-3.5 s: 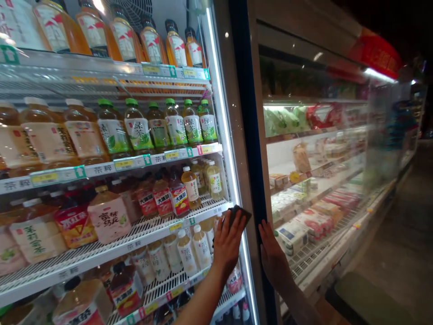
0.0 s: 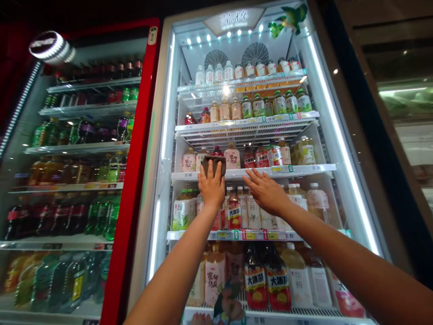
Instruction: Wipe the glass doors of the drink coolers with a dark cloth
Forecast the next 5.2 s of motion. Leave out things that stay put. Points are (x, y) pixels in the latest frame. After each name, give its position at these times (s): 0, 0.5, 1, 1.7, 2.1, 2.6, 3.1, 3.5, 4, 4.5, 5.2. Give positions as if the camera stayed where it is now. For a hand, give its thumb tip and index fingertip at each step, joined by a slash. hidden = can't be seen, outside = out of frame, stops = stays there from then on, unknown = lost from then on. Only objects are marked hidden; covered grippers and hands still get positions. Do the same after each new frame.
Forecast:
dark cleaning cloth: (214, 166) (198, 167) (182, 180) (184, 186) (164, 186) (153, 178) (150, 182) (149, 203) (155, 205) (180, 206) (202, 181)
left hand: (224, 177)/(222, 163) (209, 180)/(206, 165) (189, 190)/(188, 174) (190, 196)/(189, 181) (173, 195)/(170, 180) (162, 189)/(158, 175) (160, 192)/(155, 179) (160, 213)/(156, 198) (167, 213)/(162, 199) (189, 215)/(187, 199) (212, 193)/(209, 177)
right hand: (253, 191)/(243, 178) (242, 198)/(236, 185) (243, 200)/(236, 186) (244, 200)/(237, 188) (242, 201)/(238, 189) (243, 202)/(239, 189) (243, 202)/(238, 188) (242, 203)/(238, 188) (243, 200)/(237, 187) stops

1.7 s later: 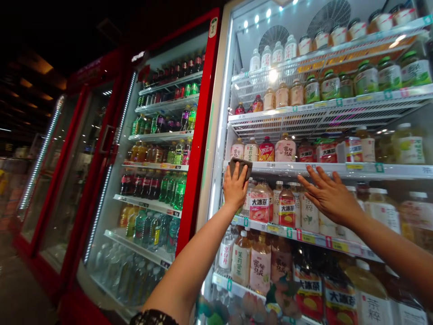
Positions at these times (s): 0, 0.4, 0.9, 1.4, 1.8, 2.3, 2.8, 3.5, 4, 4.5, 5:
dark cleaning cloth: (239, 169) (222, 167) (212, 159) (210, 162) (209, 180) (214, 182) (236, 186) (258, 166) (270, 169) (290, 175) (316, 190)
left hand: (245, 179)/(245, 164) (228, 176)/(227, 162) (219, 169)/(215, 157) (217, 171)/(213, 160) (217, 190)/(214, 177) (223, 191)/(219, 178) (243, 196)/(242, 181) (268, 179)/(266, 162) (280, 185)/(277, 168) (300, 191)/(301, 172) (318, 206)/(327, 187)
right hand: (306, 192)/(298, 177) (305, 192)/(298, 178) (305, 193)/(299, 178) (305, 194)/(299, 178) (304, 194)/(299, 178) (305, 191)/(298, 176) (306, 190)/(298, 174) (307, 188)/(298, 173) (343, 200)/(327, 181) (356, 205)/(347, 182) (403, 217)/(383, 190)

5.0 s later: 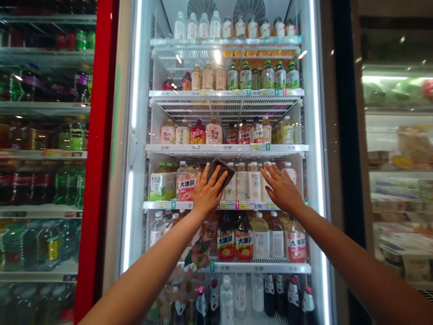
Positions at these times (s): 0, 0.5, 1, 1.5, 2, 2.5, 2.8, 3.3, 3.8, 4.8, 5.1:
dark cleaning cloth: (221, 172) (237, 179) (249, 181) (259, 181) (278, 168) (278, 156) (270, 178) (294, 187) (311, 184) (333, 175) (333, 193)
left hand: (222, 186)/(228, 169) (236, 190)/(245, 176) (246, 192)/(258, 179) (255, 194)/(267, 181) (275, 183)/(287, 168) (278, 173)/(288, 157) (268, 190)/(283, 177) (289, 198)/(308, 189) (305, 196)/(324, 185) (337, 189)/(341, 174) (316, 207)/(325, 192)
right hand: (267, 184)/(259, 168) (274, 183)/(266, 167) (276, 185)/(266, 168) (293, 193)/(289, 176) (300, 197)/(296, 180) (301, 197)/(297, 180) (301, 197)/(296, 180) (334, 208)/(324, 191) (337, 211)/(325, 191) (363, 199)/(347, 189) (333, 192)/(336, 179)

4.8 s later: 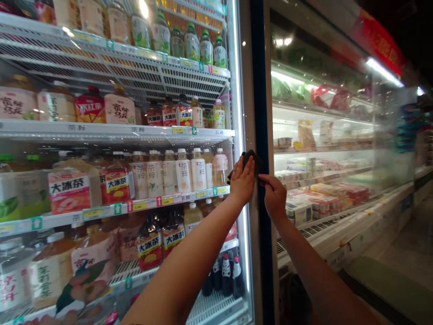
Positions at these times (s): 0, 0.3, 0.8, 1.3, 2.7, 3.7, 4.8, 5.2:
dark cleaning cloth: (249, 163) (248, 181) (248, 184) (247, 188) (211, 202) (178, 202) (135, 222) (134, 203)
left hand: (251, 177)/(255, 162) (234, 197)/(241, 181) (189, 220)/(198, 203) (178, 222)/(185, 204) (178, 223)/(184, 207) (105, 242)/(106, 217) (103, 246)/(100, 223) (102, 247)/(96, 224)
right hand: (266, 183)/(256, 176) (247, 180)/(251, 167) (244, 192)/(246, 176) (240, 195)/(242, 180) (208, 213)/(206, 196) (177, 215)/(169, 201) (140, 236)/(117, 225) (132, 219)/(115, 202)

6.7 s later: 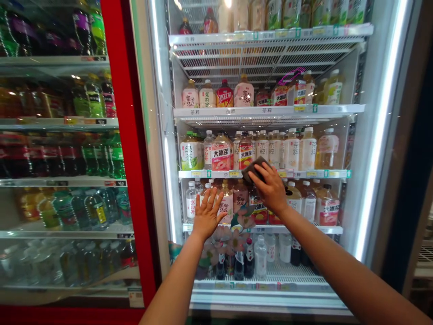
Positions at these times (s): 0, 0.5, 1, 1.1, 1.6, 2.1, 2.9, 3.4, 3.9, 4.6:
dark cleaning cloth: (256, 172) (243, 184) (233, 189) (237, 181) (212, 190) (200, 190) (170, 176) (173, 185) (174, 199) (178, 218)
right hand: (254, 184)/(244, 174) (243, 196)/(231, 186) (237, 201)/(222, 195) (237, 192)/(222, 184) (213, 202)/(200, 195) (200, 203)/(187, 196) (163, 189)/(151, 183) (166, 198)/(154, 195) (169, 213)/(156, 209) (177, 231)/(162, 228)

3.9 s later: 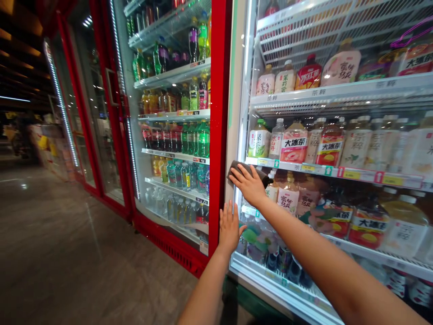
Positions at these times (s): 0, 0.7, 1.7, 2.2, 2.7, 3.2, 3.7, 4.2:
dark cleaning cloth: (242, 174) (244, 191) (277, 194) (301, 192) (333, 195) (373, 196) (413, 204) outside
left hand: (243, 223)/(237, 204) (239, 224)/(234, 204) (261, 224)/(255, 204) (281, 224)/(276, 203) (308, 224)/(303, 200) (331, 220)/(326, 192) (355, 232)/(353, 198) (372, 237)/(374, 201)
right hand: (238, 185)/(229, 179) (242, 202)/(232, 195) (271, 208)/(263, 194) (296, 208)/(287, 192) (326, 212)/(316, 194) (357, 212)/(353, 187) (388, 220)/(392, 196) outside

